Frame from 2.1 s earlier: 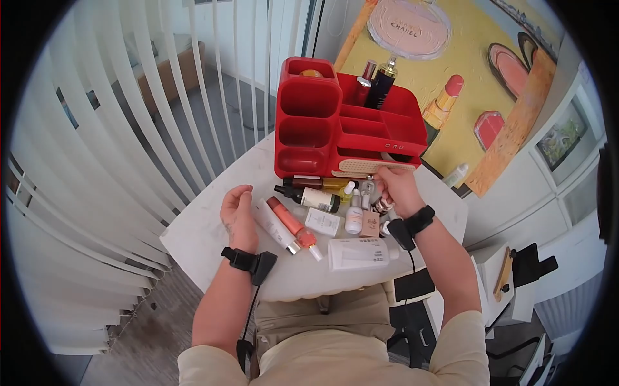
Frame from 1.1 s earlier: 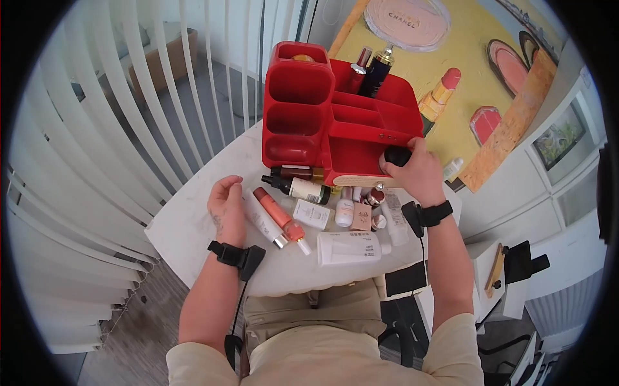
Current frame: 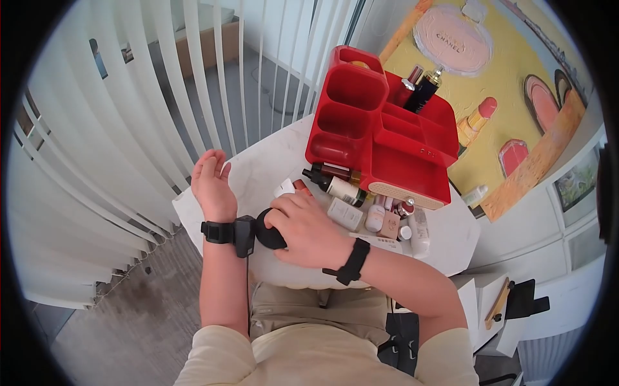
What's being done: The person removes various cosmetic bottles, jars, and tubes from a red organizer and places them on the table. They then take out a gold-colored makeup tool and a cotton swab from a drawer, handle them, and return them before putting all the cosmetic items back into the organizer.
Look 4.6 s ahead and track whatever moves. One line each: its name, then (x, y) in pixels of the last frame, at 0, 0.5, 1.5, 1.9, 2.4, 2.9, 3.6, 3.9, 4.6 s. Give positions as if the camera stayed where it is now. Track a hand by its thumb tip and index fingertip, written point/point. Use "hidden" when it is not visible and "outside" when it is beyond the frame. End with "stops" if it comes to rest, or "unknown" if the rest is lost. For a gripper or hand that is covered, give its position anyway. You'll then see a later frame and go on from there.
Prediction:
shiny silver bottle: (409, 85) (409, 85) (409, 85) (409, 85) (409, 85) (415, 88) (357, 190) (349, 183) (349, 173)
left hand: (210, 158)/(211, 151) (234, 158)/(236, 151) (235, 202)/(238, 194) (277, 172)/(280, 161) (430, 85)/(434, 62) (426, 80)/(422, 70) (355, 156)/(349, 155) (341, 150)/(337, 151) (333, 155)/(329, 153)
right hand: (283, 244)/(275, 224) (362, 224)/(370, 219) (463, 186)/(454, 180) (454, 191)/(449, 185) (453, 192)/(448, 186) stops

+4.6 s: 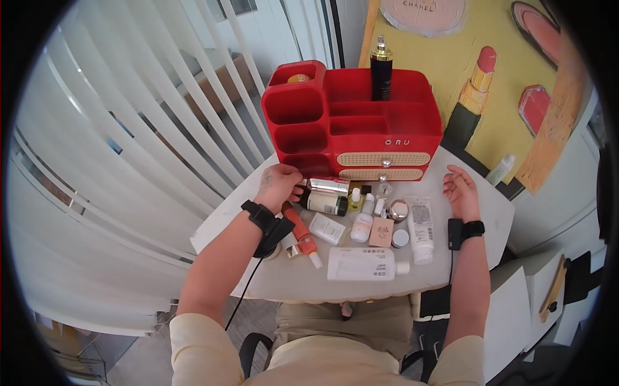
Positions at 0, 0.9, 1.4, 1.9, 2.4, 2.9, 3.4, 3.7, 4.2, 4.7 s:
dark blue bottle with gold pump: (381, 72) (381, 72) (381, 74) (391, 58) (375, 227) (338, 232) (323, 232) (327, 232) (337, 237) (337, 237)
left hand: (299, 175)/(299, 173) (227, 188)/(238, 186) (226, 188)/(238, 183) (229, 186)/(243, 181) (229, 186)/(242, 181) (232, 185)/(245, 180) (234, 185)/(246, 181) (235, 186)/(246, 181) (238, 186)/(248, 182) (268, 99)/(267, 91)
right hand: (455, 175)/(448, 167) (464, 162)/(455, 163) (375, 59)/(396, 46) (385, 45)/(402, 38) (363, 229)/(347, 205) (333, 238)/(317, 213) (313, 241)/(304, 208) (328, 241)/(324, 209) (461, 178)/(452, 174) (463, 177)/(451, 171)

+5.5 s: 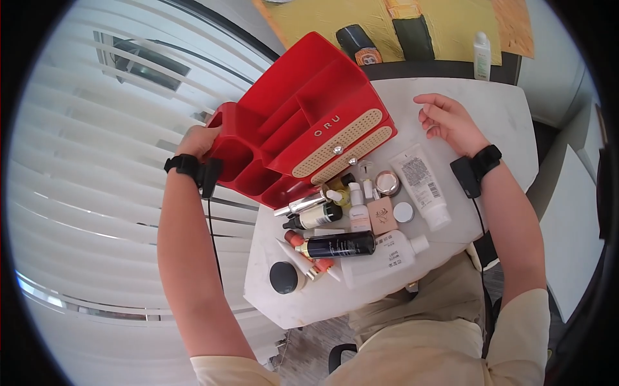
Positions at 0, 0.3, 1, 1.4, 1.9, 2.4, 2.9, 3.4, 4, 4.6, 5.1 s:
round orange jar: (202, 127) (196, 126) (359, 190) (364, 195) stops
left hand: (230, 125)/(222, 140) (201, 126)/(186, 128) (361, 207)/(358, 173) (321, 213)/(312, 179) (233, 254)/(248, 239) (230, 245)/(253, 226) (224, 245)/(239, 226) (234, 239)/(249, 224) (241, 233)/(255, 221) unknown

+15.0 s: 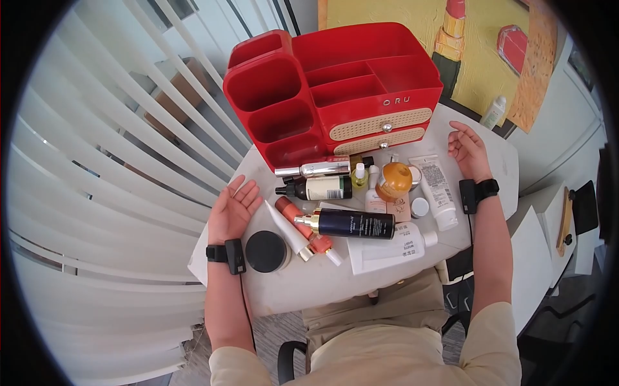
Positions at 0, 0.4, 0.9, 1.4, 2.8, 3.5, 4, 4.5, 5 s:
right hand: (460, 133)/(450, 124) (459, 133)/(450, 125) (459, 134)/(449, 124) (459, 134)/(450, 124) (451, 131)/(443, 125) (422, 119)/(421, 116) (445, 119)/(432, 116) (451, 122)/(436, 115) (449, 123)/(436, 116)

